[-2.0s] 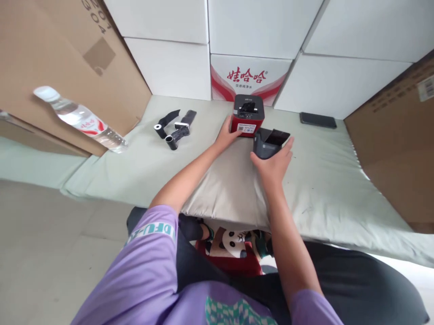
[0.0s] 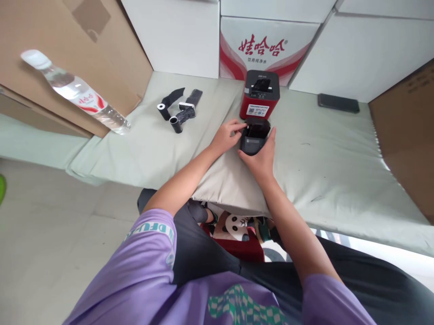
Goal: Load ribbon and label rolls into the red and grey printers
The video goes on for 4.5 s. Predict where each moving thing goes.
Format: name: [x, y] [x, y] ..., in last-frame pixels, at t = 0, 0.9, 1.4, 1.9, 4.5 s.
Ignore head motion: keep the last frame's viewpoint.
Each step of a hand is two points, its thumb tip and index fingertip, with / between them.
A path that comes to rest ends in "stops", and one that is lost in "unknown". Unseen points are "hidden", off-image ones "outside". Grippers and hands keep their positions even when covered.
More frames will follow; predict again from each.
black paper roll with white core: [163, 111] [163, 111] [163, 111] [163, 111] [252, 126]
black paper roll with white core: hidden [254, 130] [253, 125] [189, 101] [201, 112]
left hand: [238, 132]/[249, 127] [241, 134]/[248, 133] [245, 130]/[247, 125] [196, 104]/[189, 99] [252, 128]/[261, 118]
right hand: [240, 151]/[274, 127] [278, 140]/[276, 131] [265, 138]/[269, 128] [267, 135]/[267, 127] [287, 132]/[283, 127]

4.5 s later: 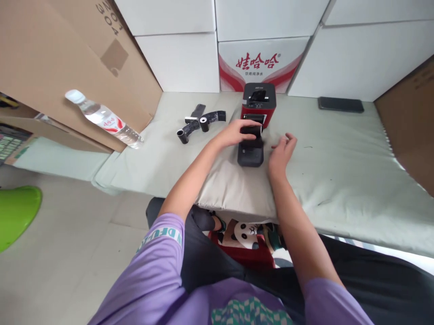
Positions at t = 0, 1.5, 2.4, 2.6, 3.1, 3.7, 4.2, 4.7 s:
left hand: [252, 135]/[259, 126] [239, 117]/[238, 117] [250, 140]/[255, 132] [250, 140]/[255, 131] [253, 141]/[256, 131] [249, 139]/[254, 130] [244, 136]/[252, 127] [245, 136]/[253, 129]

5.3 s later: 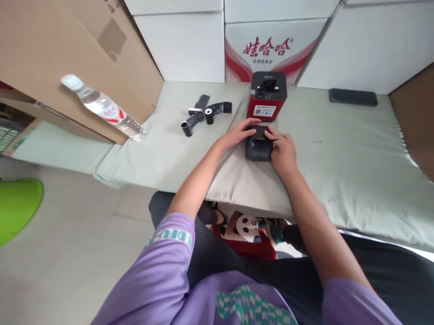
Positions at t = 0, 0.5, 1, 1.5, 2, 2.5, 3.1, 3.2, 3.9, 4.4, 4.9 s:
small grey printer: [259, 146] [259, 141] [281, 122] [303, 103] [305, 107] stops
red printer with black top: [267, 96] [267, 96] [267, 96] [267, 96] [267, 93] [267, 96] [264, 124] stops
left hand: [260, 126]/[262, 120] [244, 110]/[251, 111] [247, 113]/[252, 113] [248, 114]/[252, 114] [255, 112]/[246, 95] [262, 111]/[256, 87] [253, 135]/[248, 115] [247, 125]/[249, 115] [241, 132]/[247, 128] [240, 129]/[245, 127] [241, 129]/[242, 133]
right hand: [272, 141]/[262, 132] [245, 153]/[274, 132] unknown

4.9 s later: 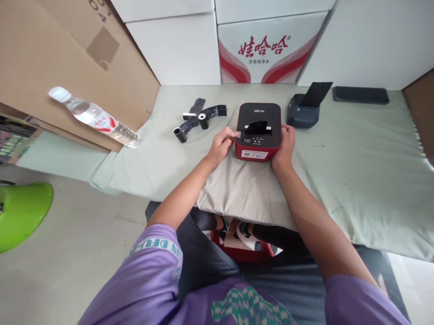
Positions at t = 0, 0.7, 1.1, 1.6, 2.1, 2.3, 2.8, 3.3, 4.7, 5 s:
black paper roll with white core: hidden hidden [256, 126] [256, 126] [256, 126] [256, 126] [254, 125] [259, 125] [194, 143] [194, 140]
left hand: [233, 138]/[235, 141] [236, 133]/[231, 141] [237, 134]/[232, 142] [237, 137]/[235, 141] [235, 138]/[236, 136] [235, 138]/[236, 135] [244, 122]/[250, 123] [250, 125]/[256, 125] [195, 144]/[192, 136] [198, 143]/[193, 135]
right hand: [286, 124]/[277, 129] [285, 126]/[276, 129] [285, 126]/[276, 130] [284, 126]/[277, 130] [280, 132]/[275, 131] [280, 130]/[275, 131] stops

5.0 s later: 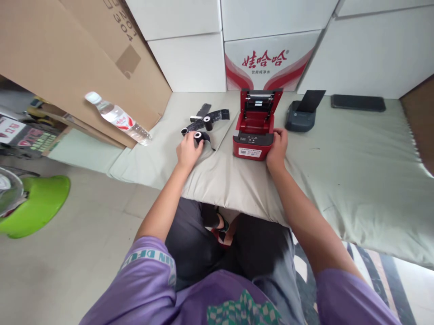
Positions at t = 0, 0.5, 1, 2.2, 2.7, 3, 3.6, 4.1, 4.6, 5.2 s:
red printer with black top: [254, 134] [253, 133] [254, 133] [254, 134] [255, 132] [256, 132] [253, 134] [253, 133] [262, 115] [261, 100]
black paper roll with white core: [207, 122] [208, 120] [217, 109] [256, 124] [254, 131] [255, 131] hidden hidden hidden hidden
left hand: [202, 143]/[199, 136] [213, 124]/[207, 123] [222, 95]/[222, 103] [256, 129]/[261, 125] [256, 134]/[254, 132] [249, 130]/[250, 130] [236, 117]/[235, 109] [238, 121]/[242, 119] [252, 116]/[254, 107] [247, 100]/[245, 100]
right hand: [275, 131]/[272, 133] [275, 132]/[271, 133] [274, 132]/[271, 133] [273, 133]/[270, 133] [273, 130]/[271, 130] [281, 101]/[278, 95] [270, 123]/[270, 110] [268, 125]/[269, 111] [255, 135]/[275, 108] [282, 110]/[298, 99]

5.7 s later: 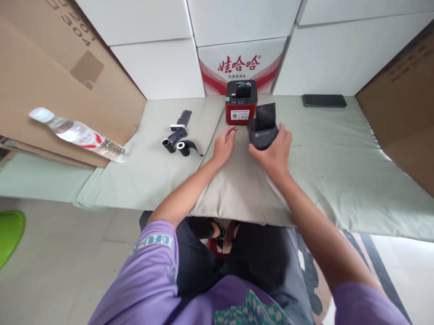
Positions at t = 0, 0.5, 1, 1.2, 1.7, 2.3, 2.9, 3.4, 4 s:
small grey printer: [262, 135] [237, 151] [238, 152] [239, 152] [239, 153] [239, 151] [240, 152] [239, 148] [238, 148]
black paper roll with white core: hidden hidden hidden hidden hidden [239, 141] [243, 138] [206, 102] [194, 127]
left hand: [234, 129]/[237, 128] [226, 130]/[233, 133] [233, 156]/[228, 144] [232, 156]/[228, 144] [223, 146]/[227, 150] [224, 133]/[230, 130] [235, 145]/[239, 146] [208, 111]/[206, 101] [194, 121]/[183, 113]
right hand: [248, 146]/[275, 122] [227, 163]/[251, 143] [232, 172]/[249, 129] [233, 171]/[251, 127] [233, 172]/[251, 127] [232, 171]/[251, 127] [232, 170]/[249, 128] stops

